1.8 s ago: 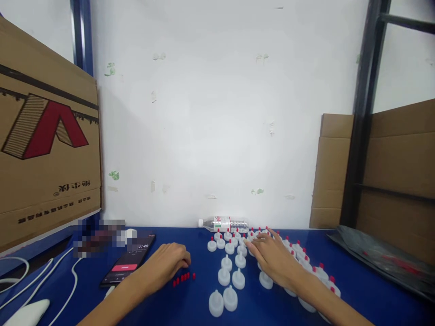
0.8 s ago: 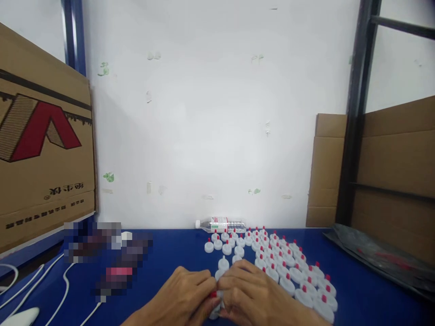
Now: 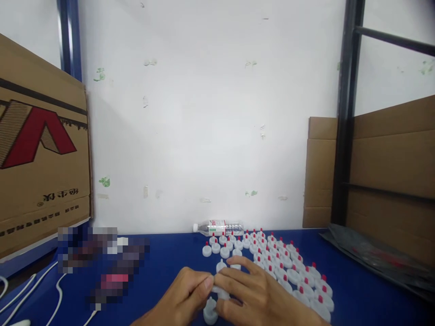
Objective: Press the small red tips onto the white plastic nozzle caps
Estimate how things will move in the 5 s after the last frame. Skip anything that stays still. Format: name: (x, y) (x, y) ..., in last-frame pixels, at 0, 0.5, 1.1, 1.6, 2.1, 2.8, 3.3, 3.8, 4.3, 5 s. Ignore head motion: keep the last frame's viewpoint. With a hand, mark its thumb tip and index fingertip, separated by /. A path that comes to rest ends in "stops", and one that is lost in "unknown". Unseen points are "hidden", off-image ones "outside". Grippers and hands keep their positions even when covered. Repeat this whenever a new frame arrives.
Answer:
white nozzle cap: (222, 291) (222, 294) (246, 265) (245, 278) (241, 276) stops
white nozzle cap: (260, 284) (260, 284) (260, 284) (260, 284) (260, 282) (245, 260) (228, 298) (227, 299) (252, 247) (246, 251)
small red tip: hidden hidden hidden hidden (263, 272) (246, 256) (217, 292) hidden hidden (169, 267)
left hand: (216, 281)/(200, 312) (210, 280)/(195, 308) (175, 251)/(172, 264) (165, 272)/(171, 275) (169, 272)/(175, 278) (169, 277)/(177, 277) (218, 299)/(213, 293) (217, 297)/(208, 308) (177, 240)/(170, 259) (165, 267)/(171, 268)
right hand: (228, 292)/(222, 310) (230, 289)/(227, 301) (243, 260)/(246, 273) (246, 264)/(244, 267) (264, 298)/(257, 280) (247, 267)/(240, 256) (225, 310)/(222, 287) (223, 305)/(218, 291) (251, 245)/(245, 249) (247, 251)/(240, 252)

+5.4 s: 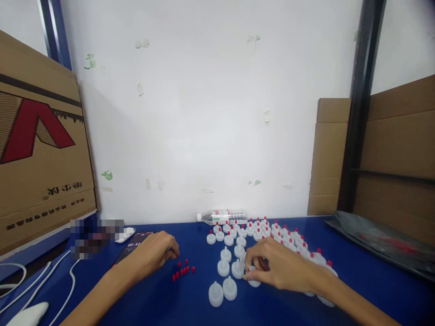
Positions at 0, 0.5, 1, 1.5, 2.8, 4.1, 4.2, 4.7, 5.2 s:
white nozzle cap: (254, 278) (250, 289) stops
white nozzle cap: (260, 253) (260, 253) (261, 253) (247, 239) (254, 233) (240, 253) (238, 254) (234, 268) (236, 278)
small red tip: hidden hidden (263, 246) (249, 237) hidden hidden hidden hidden hidden
right hand: (246, 279)/(252, 278) (253, 241)/(259, 247) (261, 258)/(255, 247) (250, 246)/(243, 236) (254, 234)/(247, 231) (245, 248)/(244, 250) (243, 251)/(240, 252) (239, 264)/(233, 269) (238, 274)/(235, 278)

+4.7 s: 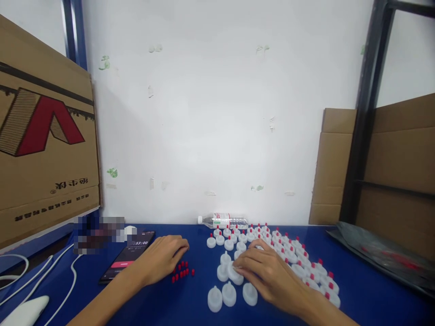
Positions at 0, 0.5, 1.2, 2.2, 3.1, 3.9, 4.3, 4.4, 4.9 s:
white nozzle cap: (235, 273) (237, 284) (234, 292) stops
white nozzle cap: hidden hidden hidden (259, 254) (231, 276) (251, 249) (220, 264) (206, 272) (198, 288)
left hand: (187, 247)/(187, 256) (187, 246)/(187, 256) (186, 247)/(187, 256) (187, 245)/(187, 254) (219, 280)/(216, 294) (181, 234)/(175, 251) (180, 254)/(183, 255) (176, 258)/(183, 258) (176, 263)/(182, 264)
right hand: (241, 269)/(234, 273) (239, 280)/(236, 284) (240, 272)/(235, 276) (262, 252)/(252, 253) (230, 298)/(225, 280) (249, 253)/(247, 252) (218, 259)/(217, 262) (209, 262)/(209, 260) (225, 245)/(226, 247)

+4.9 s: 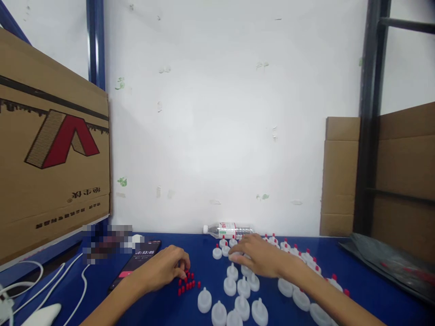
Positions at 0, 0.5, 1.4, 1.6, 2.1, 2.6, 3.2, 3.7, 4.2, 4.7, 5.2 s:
white nozzle cap: (236, 255) (236, 253) (226, 257) (236, 248) (232, 260) stops
white nozzle cap: hidden hidden hidden hidden hidden (240, 251) (225, 263) (217, 266) (239, 247) (239, 252) hidden
left hand: (182, 274)/(188, 276) (193, 249)/(193, 258) (199, 241)/(193, 263) (186, 232)/(179, 249) (184, 253)/(188, 255) (190, 260)/(194, 263) (202, 252)/(202, 263) (214, 258)/(202, 281) (195, 250)/(195, 258) (189, 257)/(196, 256) (189, 261)/(193, 267)
right hand: (232, 256)/(233, 258) (228, 264)/(230, 256) (227, 258)/(224, 267) (233, 247)/(229, 244) (234, 251)/(232, 256) (238, 246)/(241, 257) (222, 272)/(219, 266) (223, 267)/(221, 277) (234, 249)/(234, 246) (235, 246)/(240, 257) (220, 254)/(213, 251)

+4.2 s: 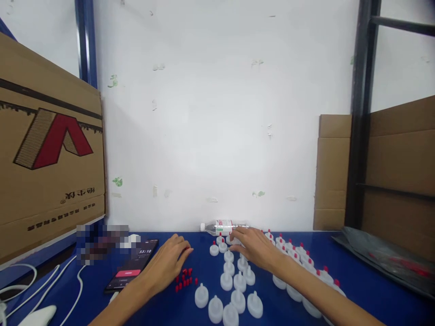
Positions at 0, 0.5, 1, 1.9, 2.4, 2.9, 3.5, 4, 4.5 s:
white nozzle cap: (214, 250) (214, 250) (212, 252) (205, 249) (199, 244) (200, 245) (211, 245) (208, 257) (208, 257)
small red tip: (214, 243) (214, 243) (209, 244) (200, 247) hidden hidden hidden hidden hidden
left hand: (191, 248)/(191, 255) (186, 254)/(192, 254) (186, 259)/(190, 265) (202, 255)/(200, 258) (194, 234)/(187, 254) (197, 241)/(191, 260) (176, 240)/(177, 247) (178, 254)/(183, 258) (179, 261)/(186, 263)
right hand: (230, 245)/(230, 243) (231, 243)/(236, 252) (216, 251)/(210, 248) (212, 256)/(210, 264) (203, 253)/(203, 257) (201, 252)/(199, 259) (211, 243)/(211, 250) (220, 236)/(223, 242) (217, 241)/(218, 244)

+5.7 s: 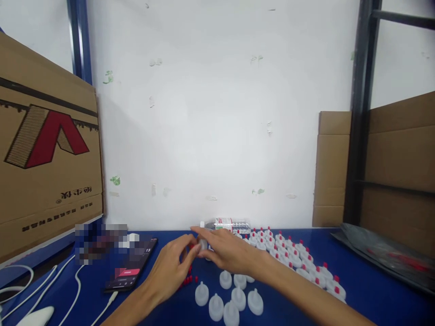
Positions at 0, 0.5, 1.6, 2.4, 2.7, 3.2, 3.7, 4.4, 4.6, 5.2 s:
white nozzle cap: (203, 244) (200, 244) (217, 249) (217, 249) (217, 249) (217, 249) (217, 249) (217, 249) (217, 249) hidden
white nozzle cap: hidden hidden (226, 234) (221, 235) (205, 245) (227, 230) (229, 238) hidden hidden hidden
white nozzle cap: hidden hidden hidden hidden hidden hidden hidden (232, 228) (218, 235) (205, 247)
left hand: (200, 242)/(196, 257) (194, 233)/(186, 255) (174, 258)/(176, 258) (177, 253)/(179, 258) (195, 242)/(195, 249) (189, 235)/(179, 255) (179, 262)/(173, 272) (186, 245)/(180, 261) (191, 242)/(190, 251) (202, 241)/(195, 260)
right hand: (201, 256)/(192, 230) (213, 242)/(192, 236) (218, 233)/(220, 238) (213, 241)/(214, 237) (203, 254)/(198, 242) (218, 228)/(214, 228) (221, 226)/(226, 235) (222, 229)/(226, 230) (216, 241)/(214, 235) (204, 257)/(202, 254)

